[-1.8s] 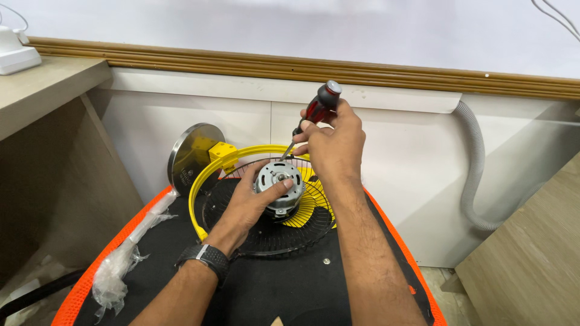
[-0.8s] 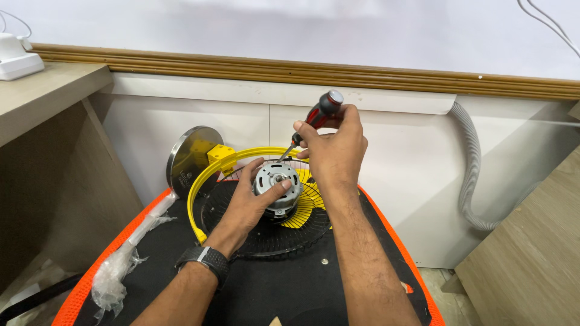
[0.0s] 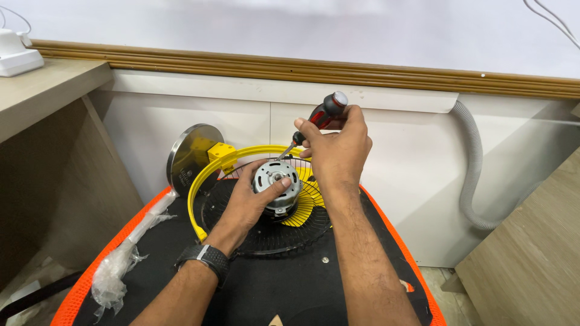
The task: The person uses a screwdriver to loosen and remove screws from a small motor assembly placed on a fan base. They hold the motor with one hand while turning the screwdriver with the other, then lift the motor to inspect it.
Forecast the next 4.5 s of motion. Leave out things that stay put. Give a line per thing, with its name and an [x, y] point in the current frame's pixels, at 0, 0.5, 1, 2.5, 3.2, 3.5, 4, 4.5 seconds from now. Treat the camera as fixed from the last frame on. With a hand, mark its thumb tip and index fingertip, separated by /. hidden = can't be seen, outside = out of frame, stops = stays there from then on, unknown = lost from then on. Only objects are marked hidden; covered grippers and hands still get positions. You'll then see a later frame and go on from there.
red and black screwdriver: [315, 121] [314, 131] [330, 119] [322, 113] [295, 114] [306, 112] stops
left hand: [287, 182]/[268, 163] [288, 183]/[263, 161] [289, 184]/[271, 166] [292, 199]/[281, 166] [287, 186]/[273, 167] stops
right hand: [302, 124]/[324, 119] [319, 120]/[336, 117] [320, 114]/[333, 108] [310, 109]/[327, 103] [285, 123]/[302, 111] [294, 120]/[306, 103] [297, 119]/[312, 109] [298, 120]/[315, 109]

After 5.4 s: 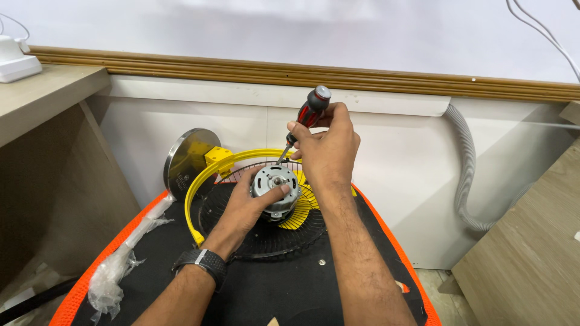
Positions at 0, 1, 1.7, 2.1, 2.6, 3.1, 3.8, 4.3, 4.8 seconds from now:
red and black screwdriver: [305, 120] [310, 118] [325, 127] [333, 146] [332, 148] [324, 162] [307, 180] stops
silver fan motor: [275, 190] [275, 190] [272, 190] [268, 184] [268, 181] [223, 174] [218, 182] [220, 181] [235, 188]
left hand: [286, 189]/[269, 169] [287, 189]/[268, 171] [282, 188]/[265, 170] [276, 180]/[255, 159] [274, 177]/[255, 156] [206, 156]/[210, 160] [200, 163]/[200, 173] [195, 161]/[218, 169] [219, 157]/[238, 180]
right hand: [295, 125]/[313, 115] [297, 126]/[313, 113] [313, 128]/[329, 127] [336, 141]/[336, 143] [344, 140]/[346, 145] [336, 154]/[335, 161] [306, 172]/[309, 173] [309, 167]/[316, 171] [318, 167]/[321, 171]

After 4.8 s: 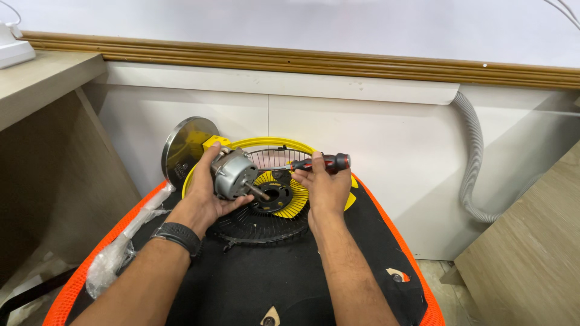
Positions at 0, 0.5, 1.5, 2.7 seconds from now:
red and black screwdriver: [308, 165] [313, 156] [303, 159] [291, 139]
silver fan motor: [234, 175] [235, 175] [219, 168] [232, 176]
left hand: [217, 143]/[237, 166] [214, 149]/[241, 171] [220, 163]/[212, 155] [251, 176]/[219, 150]
right hand: [318, 153]/[322, 157] [323, 150]/[319, 156] [307, 152]/[304, 156] [284, 138]/[296, 132]

